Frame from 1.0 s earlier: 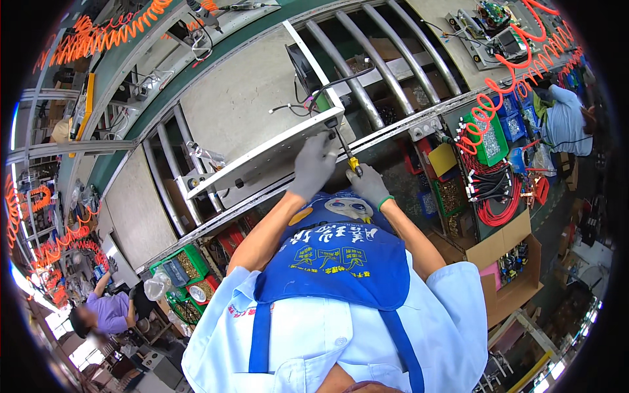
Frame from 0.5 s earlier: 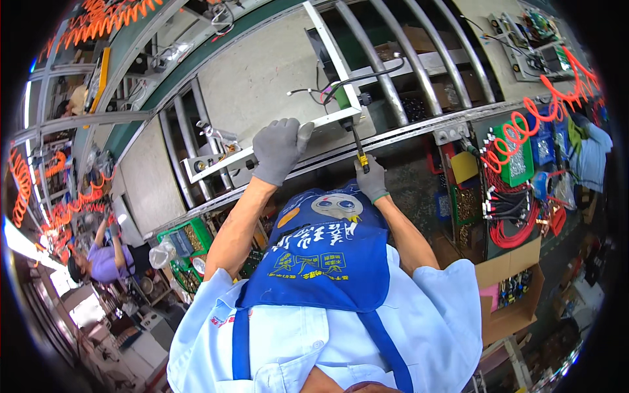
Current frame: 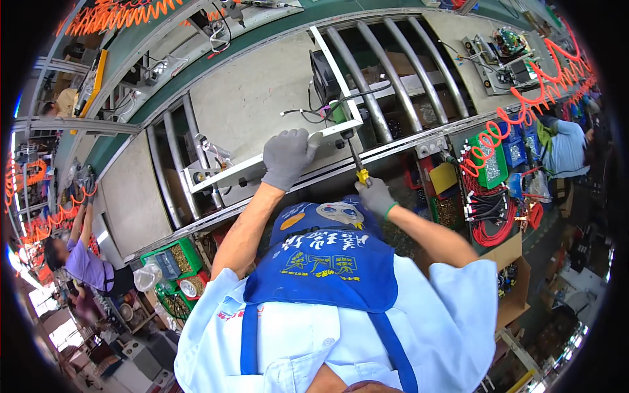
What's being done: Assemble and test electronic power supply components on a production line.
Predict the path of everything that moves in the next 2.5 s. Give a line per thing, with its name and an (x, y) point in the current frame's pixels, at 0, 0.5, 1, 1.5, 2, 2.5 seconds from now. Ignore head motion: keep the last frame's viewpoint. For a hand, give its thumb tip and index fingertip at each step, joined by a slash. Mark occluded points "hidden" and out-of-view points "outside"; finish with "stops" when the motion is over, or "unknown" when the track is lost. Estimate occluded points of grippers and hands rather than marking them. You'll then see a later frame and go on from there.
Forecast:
yellow-handled screwdriver: (359, 167) (371, 169) (354, 163) (372, 200) (399, 199) (482, 184)
left hand: (319, 136)/(301, 145) (323, 137)/(305, 146) (317, 135)/(301, 143) (344, 182)/(344, 177) (360, 153)/(358, 159) (304, 182)/(306, 183)
right hand: (356, 186)/(361, 191) (369, 185)/(374, 188) (351, 171)/(355, 169) (380, 223)/(383, 221) (401, 220)/(401, 224) (477, 184)/(472, 193)

